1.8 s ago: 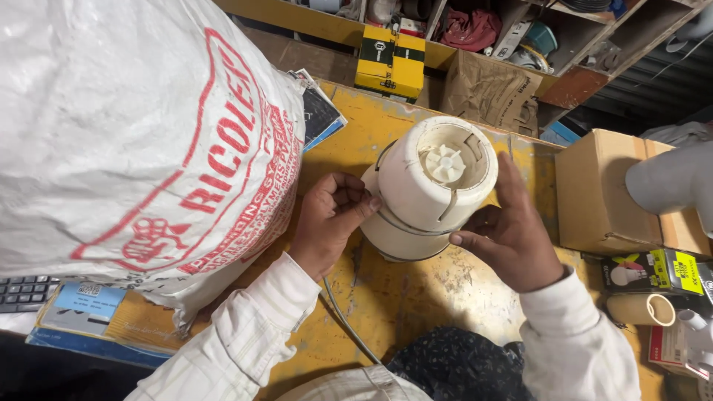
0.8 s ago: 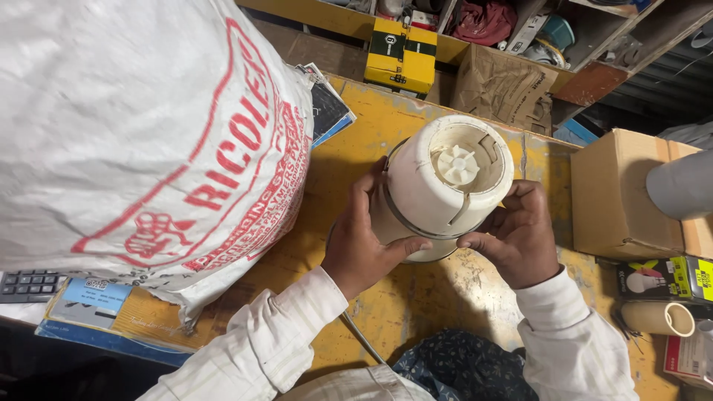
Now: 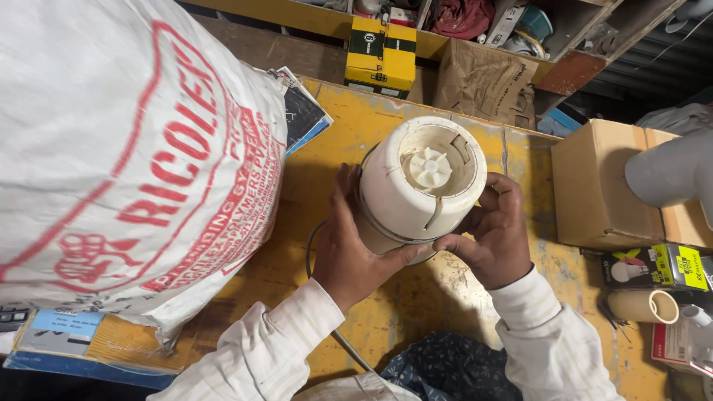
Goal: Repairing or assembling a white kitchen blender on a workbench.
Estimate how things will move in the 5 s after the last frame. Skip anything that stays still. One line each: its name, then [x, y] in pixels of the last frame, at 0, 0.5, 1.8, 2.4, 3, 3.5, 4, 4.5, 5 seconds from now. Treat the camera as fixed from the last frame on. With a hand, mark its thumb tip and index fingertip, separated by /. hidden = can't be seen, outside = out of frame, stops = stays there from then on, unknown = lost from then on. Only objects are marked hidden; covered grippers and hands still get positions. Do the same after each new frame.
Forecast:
white blender motor base: [420, 187] [421, 186] [433, 206] [426, 205] [438, 195] [438, 199] [449, 206] [462, 203] [461, 213]
thin grey trim band: [396, 236] [398, 235] [412, 243] [417, 247] [416, 235] [411, 236] [423, 237] [433, 235] [430, 253]
left hand: [422, 249]/[338, 166] [418, 247]/[343, 168] [423, 254]/[361, 163] [401, 250]/[365, 151] [406, 239]/[374, 191] [408, 246]/[356, 141] [423, 274]/[382, 195] [416, 245]/[401, 142] [435, 274]/[385, 193]
right hand: [440, 244]/[477, 177] [432, 246]/[476, 172] [454, 253]/[504, 167] [445, 257]/[518, 181] [433, 255]/[504, 193] [418, 248]/[521, 183] [485, 250]/[531, 149] [474, 260]/[525, 222] [458, 275]/[506, 198]

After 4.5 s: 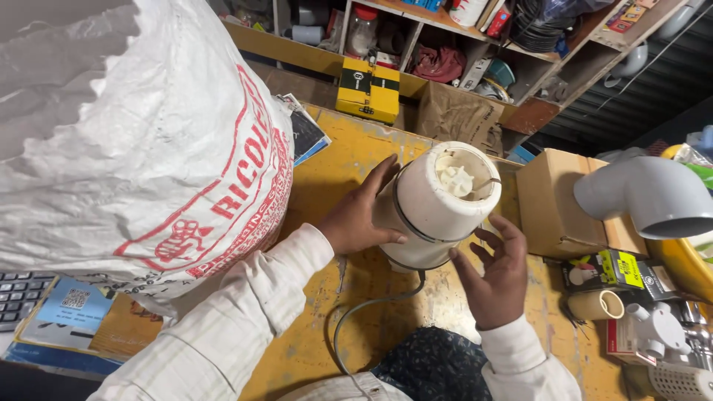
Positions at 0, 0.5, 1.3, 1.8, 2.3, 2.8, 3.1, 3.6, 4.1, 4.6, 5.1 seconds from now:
thin grey trim band: [418, 232] [415, 247] [421, 244] [417, 241] [416, 244] [416, 247] [417, 246] [414, 244] [417, 237] [424, 239] [424, 239]
left hand: [404, 241]/[391, 155] [420, 267]/[377, 195] [404, 253]/[405, 172] [399, 238]/[407, 171] [393, 232]/[402, 173] [395, 224]/[402, 173] [395, 218]/[404, 174] [394, 222]/[402, 172] [394, 217]/[408, 173] [399, 221]/[412, 174] [398, 222]/[418, 165]
right hand: [452, 253]/[492, 220] [439, 266]/[476, 201] [442, 263]/[477, 217] [460, 260]/[460, 253] [473, 263]/[464, 261] [470, 261]/[464, 263] [470, 263]/[464, 263] [507, 236]/[503, 237] [485, 181]/[486, 156] [491, 188]/[488, 156] [492, 193]/[489, 159]

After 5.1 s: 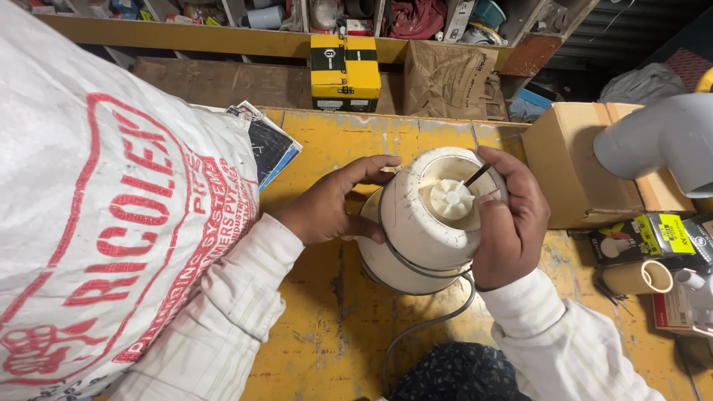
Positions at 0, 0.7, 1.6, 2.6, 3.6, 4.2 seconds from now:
thin grey trim band: [416, 266] [410, 262] [411, 263] [413, 261] [414, 277] [429, 274]
left hand: [382, 245]/[398, 165] [379, 255]/[420, 161] [383, 257]/[408, 162] [393, 263]/[399, 163] [388, 280]/[390, 174] [402, 276]/[386, 176]
right hand: [493, 202]/[484, 155] [489, 200]/[482, 153] [486, 199]/[474, 152] [489, 205]/[477, 158] [527, 208]/[510, 176] [459, 276]/[450, 270]

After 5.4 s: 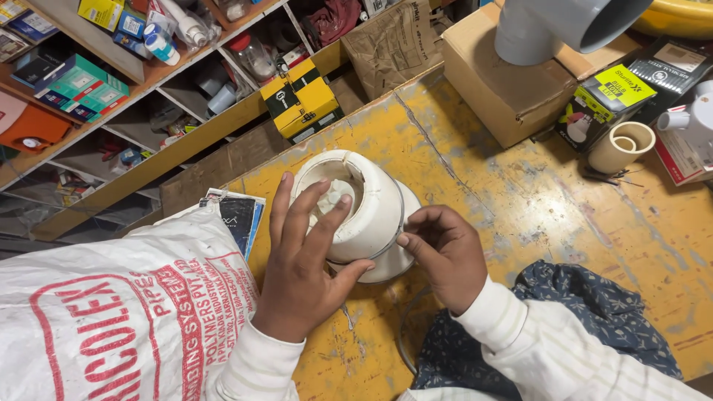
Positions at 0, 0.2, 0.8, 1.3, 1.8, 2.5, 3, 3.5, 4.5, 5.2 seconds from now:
white blender motor base: [354, 215] [348, 212] [347, 206] [345, 207] [345, 213] [343, 215] [344, 222] [339, 212] [328, 205] [330, 217]
thin grey trim band: [388, 245] [383, 241] [386, 233] [386, 232] [387, 233] [387, 241] [388, 243] [382, 235] [377, 212] [373, 240]
left hand: [372, 267]/[347, 201] [369, 262]/[346, 205] [370, 249]/[340, 208] [375, 244]/[339, 210] [377, 248]/[335, 215] [382, 248]/[334, 222] [377, 264]/[312, 219] [367, 258]/[299, 208] [361, 242]/[295, 208] [362, 259]/[289, 215]
right hand: [403, 238]/[407, 226] [399, 234]/[408, 181] [388, 239]/[393, 182] [393, 233]/[389, 184] [398, 236]/[391, 190] [398, 238]/[388, 178] [395, 257]/[394, 190] [402, 232]/[391, 157] [373, 240]/[371, 156] [382, 221]/[342, 155]

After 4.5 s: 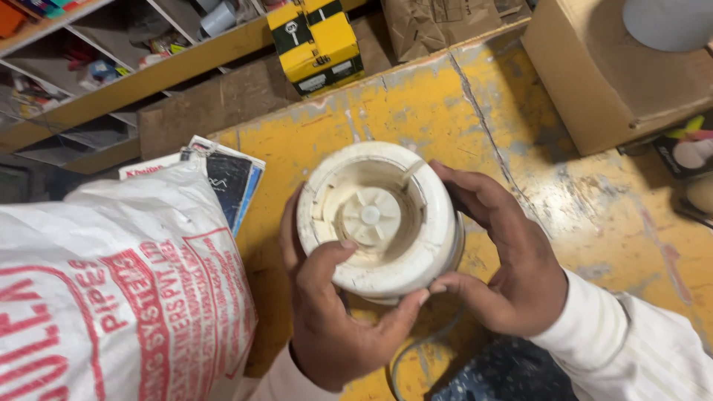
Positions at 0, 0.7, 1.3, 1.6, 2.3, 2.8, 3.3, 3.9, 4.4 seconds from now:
white blender motor base: [378, 222] [378, 239] [372, 214] [373, 241] [365, 240] [380, 266] [380, 266] [369, 253] [387, 249]
dark blue floral cloth: [507, 373] [507, 373] [507, 373] [507, 373] [507, 373] [557, 368] [664, 392] [483, 122] [519, 207]
thin grey trim band: [453, 251] [435, 284] [431, 256] [434, 284] [414, 290] [391, 307] [391, 307] [394, 317] [408, 312]
left hand: [419, 285]/[343, 240] [416, 307]/[334, 251] [410, 276]/[321, 241] [413, 300]/[323, 270] [410, 300]/[307, 266] [344, 366]/[326, 348] [329, 393]/[330, 357] [295, 251]/[278, 186] [315, 248]/[311, 185]
right hand: [435, 283]/[457, 166] [452, 260]/[406, 151] [438, 261]/[407, 164] [442, 295]/[414, 170] [429, 293]/[408, 173] outside/[543, 360] [711, 368]/[697, 330] [439, 172]/[428, 136] [510, 239]/[498, 214]

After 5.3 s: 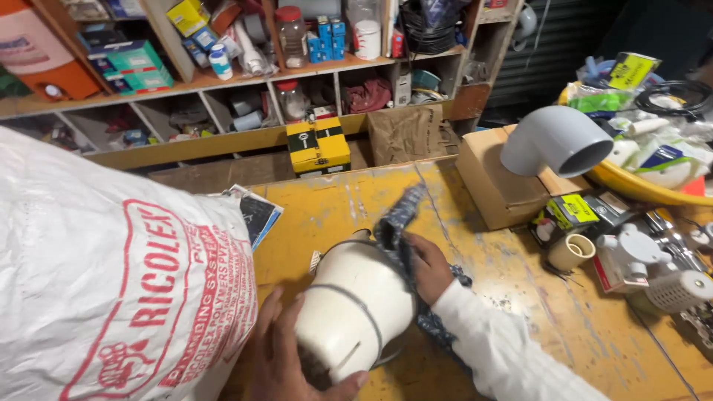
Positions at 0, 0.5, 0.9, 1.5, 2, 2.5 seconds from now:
white blender motor base: [354, 309] [368, 285] [371, 252] [372, 253] [372, 253] [401, 279]
dark blue floral cloth: [418, 254] [449, 254] [415, 241] [462, 257] [468, 274] [398, 205]
thin grey trim band: [356, 303] [339, 335] [344, 303] hidden hidden hidden
left hand: [351, 372]/[298, 302] [344, 360]/[309, 278] [380, 313]/[339, 252] [362, 311]/[335, 262] [369, 323]/[330, 257] [401, 305]/[392, 256]
right hand: [403, 249]/[396, 239] [412, 224]/[404, 207] [390, 280]/[392, 253] [400, 288]/[406, 247] [413, 287]/[405, 242] [373, 258]/[350, 223]

